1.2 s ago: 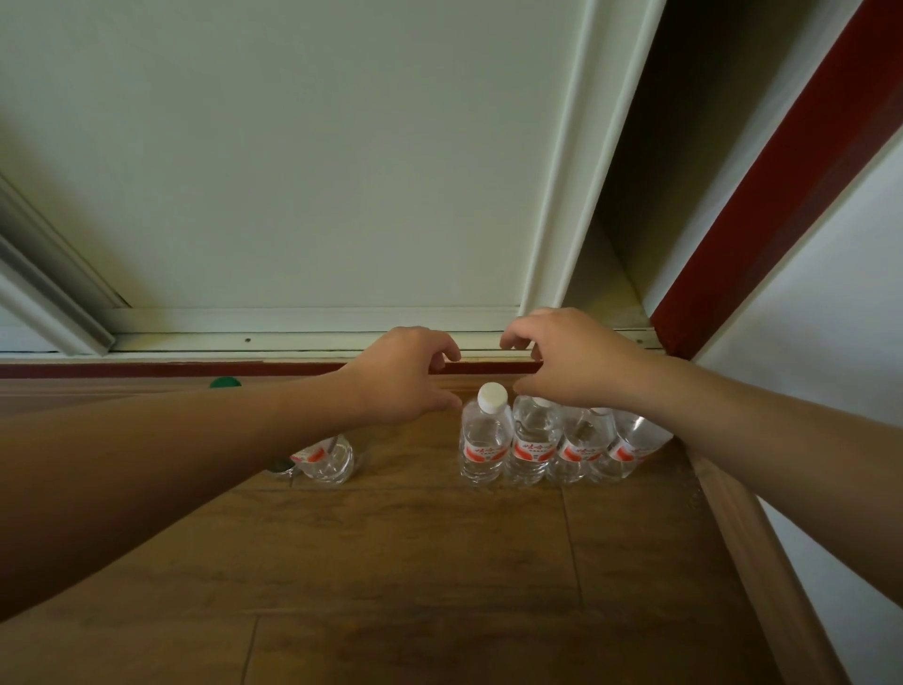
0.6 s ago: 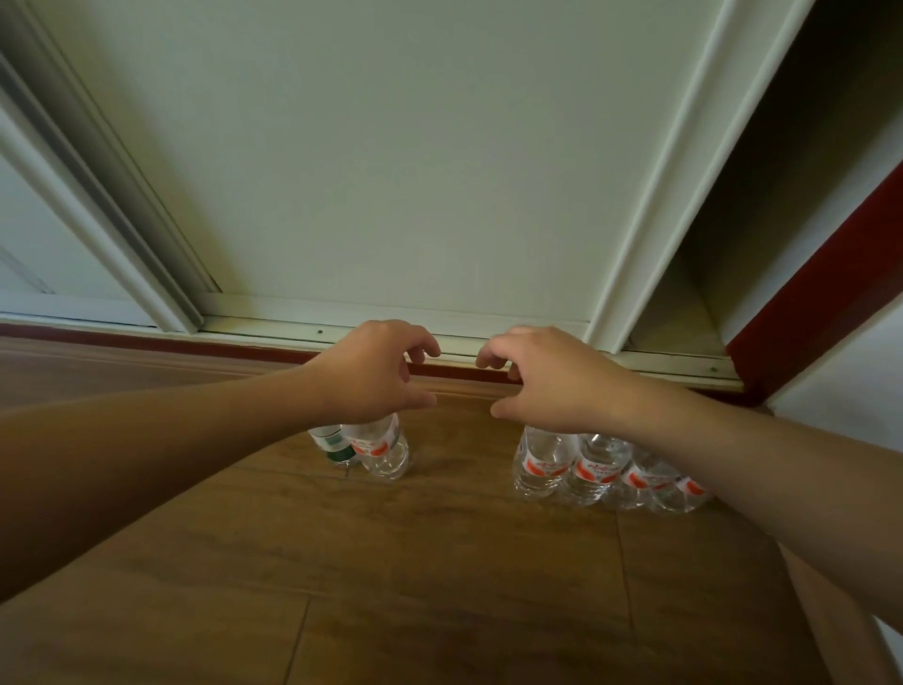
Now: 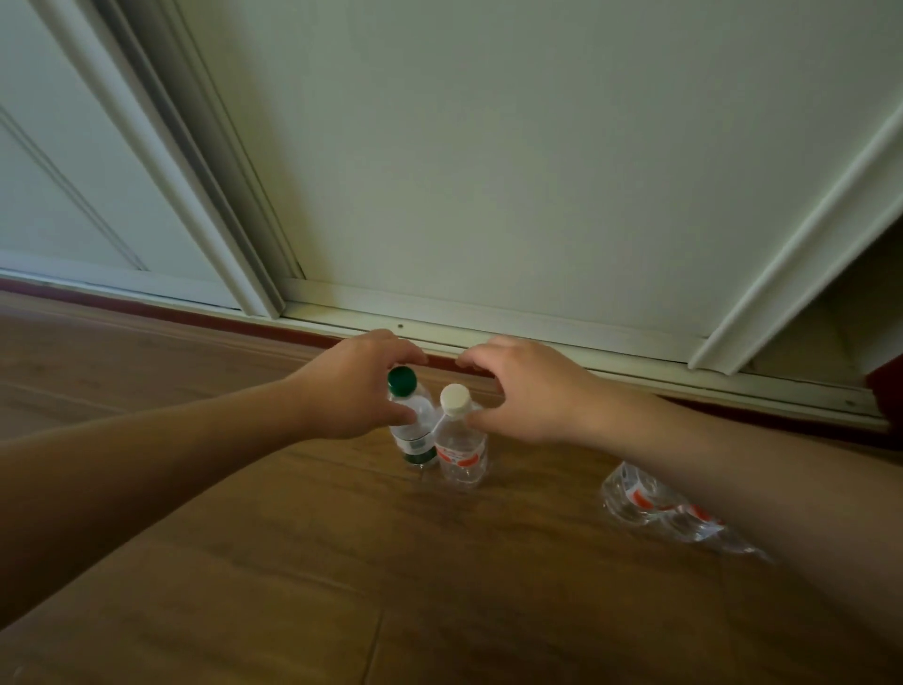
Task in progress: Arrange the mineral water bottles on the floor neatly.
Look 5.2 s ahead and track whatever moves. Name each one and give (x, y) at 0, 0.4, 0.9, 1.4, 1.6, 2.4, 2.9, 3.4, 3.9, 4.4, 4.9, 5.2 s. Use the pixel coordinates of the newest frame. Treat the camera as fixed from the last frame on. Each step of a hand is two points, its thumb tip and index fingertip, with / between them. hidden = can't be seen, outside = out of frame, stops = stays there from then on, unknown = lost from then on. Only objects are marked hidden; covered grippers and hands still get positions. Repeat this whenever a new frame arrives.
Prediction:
clear water bottle with green cap and green label: (412, 422) (411, 424) (420, 425) (468, 432) (489, 437) (537, 455) (544, 462) (543, 456) stops
clear water bottle with white cap and red label: (460, 441) (462, 441) (473, 432) (520, 441) (541, 447) (591, 464) stops
left hand: (419, 412)/(431, 354) (405, 403)/(417, 376) (425, 399)/(440, 369) (479, 405)/(491, 374) (506, 410)/(513, 380) (571, 430)/(565, 397) (588, 439)/(573, 407) (583, 435)/(571, 398) (573, 440)/(571, 402) stops
right hand: (451, 411)/(449, 357) (435, 411)/(439, 401) (455, 403)/(453, 388) (515, 415)/(505, 389) (545, 423)/(530, 397) (606, 445)/(588, 416) (617, 446)/(596, 422) (609, 444)/(589, 416) (605, 446)/(592, 416) (601, 449)/(591, 419) (602, 455)/(594, 428) (602, 456)/(597, 429)

